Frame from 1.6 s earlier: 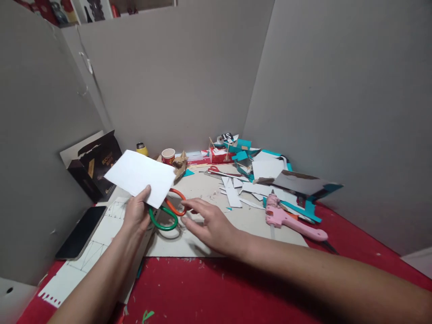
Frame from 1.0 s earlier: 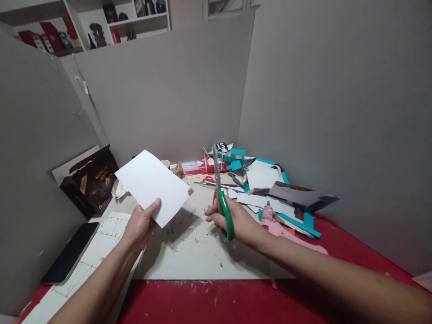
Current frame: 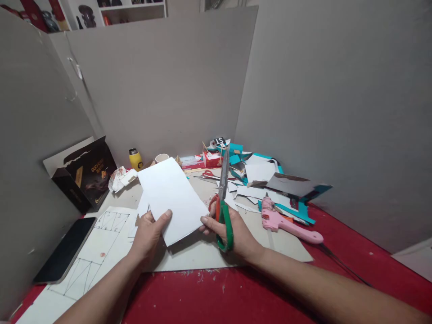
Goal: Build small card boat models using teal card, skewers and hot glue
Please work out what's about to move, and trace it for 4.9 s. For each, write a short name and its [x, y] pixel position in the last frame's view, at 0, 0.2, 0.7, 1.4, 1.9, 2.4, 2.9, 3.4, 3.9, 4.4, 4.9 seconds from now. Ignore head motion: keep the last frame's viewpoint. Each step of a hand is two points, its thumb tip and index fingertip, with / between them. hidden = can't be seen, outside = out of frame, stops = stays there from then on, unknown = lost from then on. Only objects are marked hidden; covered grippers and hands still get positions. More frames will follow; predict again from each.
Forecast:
white rectangular card sheet: [173, 200] [177, 202] [193, 210] [193, 219] [197, 222] stops
large green and orange scissors: [223, 205] [224, 205] [226, 200] [213, 211] [224, 203] [222, 205] [220, 206] [221, 199] [218, 195] [218, 196] [220, 199]
left hand: [172, 212]/[173, 208] [175, 214]/[176, 208] [162, 216]/[159, 202] [175, 218]/[170, 203] [176, 217]/[177, 209] [166, 205]/[170, 210] [147, 189]/[151, 189] [187, 202]/[189, 203] [187, 203]/[186, 206] [183, 200]/[179, 205] [188, 199]/[185, 197]
right hand: [200, 217]/[210, 216] [203, 217]/[214, 217] [210, 209]/[220, 206] [221, 220]/[211, 214] [224, 207]/[216, 201] [222, 208]/[215, 203] [222, 207]/[218, 204] [225, 203]/[226, 202] [228, 201]/[229, 198] [236, 198]/[234, 195] [298, 220]/[294, 226]

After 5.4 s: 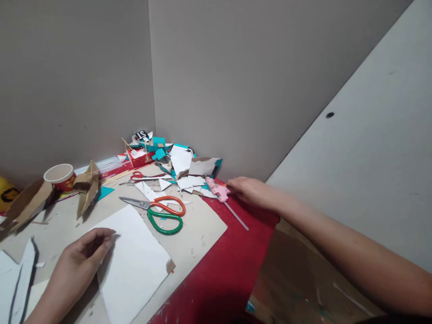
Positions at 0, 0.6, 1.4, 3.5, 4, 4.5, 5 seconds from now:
red pencil: hidden hidden hidden [137, 168] [110, 235] [81, 246] [100, 238]
thin white card strip: hidden hidden hidden [145, 181] [76, 219] [45, 250] hidden
left hand: [115, 240]/[113, 236] [120, 247]/[127, 229] [141, 278]/[140, 234] [134, 271]/[146, 265] [120, 241]/[121, 242] [118, 239]/[118, 246] [108, 231]/[112, 240]

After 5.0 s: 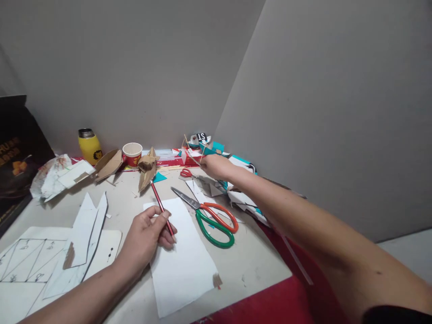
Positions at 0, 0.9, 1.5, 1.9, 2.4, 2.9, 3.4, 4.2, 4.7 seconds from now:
red pencil: [163, 212] [200, 171] [198, 169] [215, 145] [258, 124] [217, 162] [299, 140] [289, 237] [279, 246]
clear plastic ruler: hidden hidden hidden [207, 154] [236, 128] [192, 174] [261, 143] [252, 257] [245, 269]
folded white card scrap: hidden hidden hidden [214, 186] [206, 175] [179, 223] [184, 246] hidden hidden
left hand: [173, 209]/[171, 220] [181, 239]/[185, 248] [184, 247]/[190, 254] [182, 236]/[188, 239] [178, 222]/[180, 221] [186, 229]/[172, 196] [187, 230]/[186, 235] unknown
right hand: [203, 165]/[203, 171] [202, 188]/[202, 185] [206, 186]/[205, 181] [207, 154]/[209, 159] [235, 120]/[239, 130] [194, 159]/[199, 167] [265, 126]/[268, 142] [254, 241]/[250, 236] [249, 255]/[240, 249]

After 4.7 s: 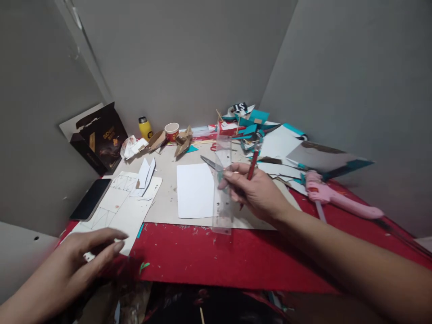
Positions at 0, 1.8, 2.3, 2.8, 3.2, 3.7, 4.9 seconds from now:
red pencil: [251, 171] hidden [229, 186] [255, 160] [256, 161] [254, 161] [228, 178]
clear plastic ruler: [223, 183] hidden [209, 187] [212, 185] [222, 188] [231, 170] [215, 190]

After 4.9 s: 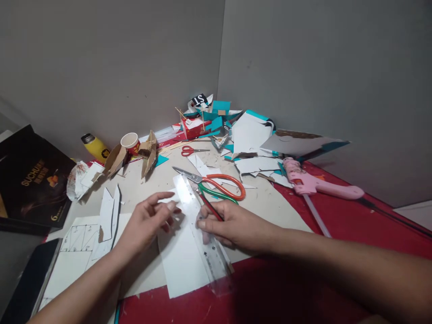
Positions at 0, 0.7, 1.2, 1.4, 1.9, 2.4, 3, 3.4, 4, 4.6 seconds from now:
red pencil: [212, 210] [209, 220] [221, 199] [224, 193] [227, 191] [227, 188] [224, 188] [225, 188] [233, 188] [236, 190]
clear plastic ruler: [201, 234] [189, 245] [197, 234] [201, 232] stops
left hand: [175, 202]/[174, 197] [177, 212]/[174, 212] [184, 208]/[178, 208] [189, 208]/[183, 209] [192, 221]/[190, 208] [201, 241]/[198, 202] [199, 239]/[194, 202] [198, 239]/[195, 202] [196, 236]/[196, 202] [197, 235]/[196, 202]
right hand: [196, 225]/[204, 229] [201, 242]/[197, 244] [201, 207]/[207, 217] [203, 202]/[210, 211] [205, 196]/[212, 208] [208, 194]/[214, 209] [207, 195]/[207, 205] [209, 195]/[208, 202] [219, 177]/[213, 191] [224, 172]/[214, 189]

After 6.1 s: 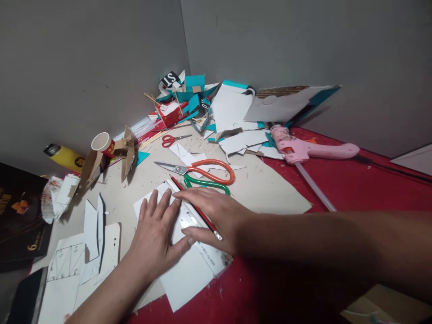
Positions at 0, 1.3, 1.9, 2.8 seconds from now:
white rectangular card sheet: [184, 263] [192, 272] [194, 253] [195, 244]
red pencil: [197, 210] [249, 259] [251, 253] [242, 233]
clear plastic ruler: [194, 230] [181, 247] [177, 233] [178, 222]
left hand: [188, 236]/[180, 200] [171, 274]/[157, 230] [183, 276]/[165, 229] [198, 285]/[187, 231]
right hand: [187, 229]/[172, 200] [241, 294]/[221, 230] [250, 274]/[219, 234] [241, 238]/[211, 219]

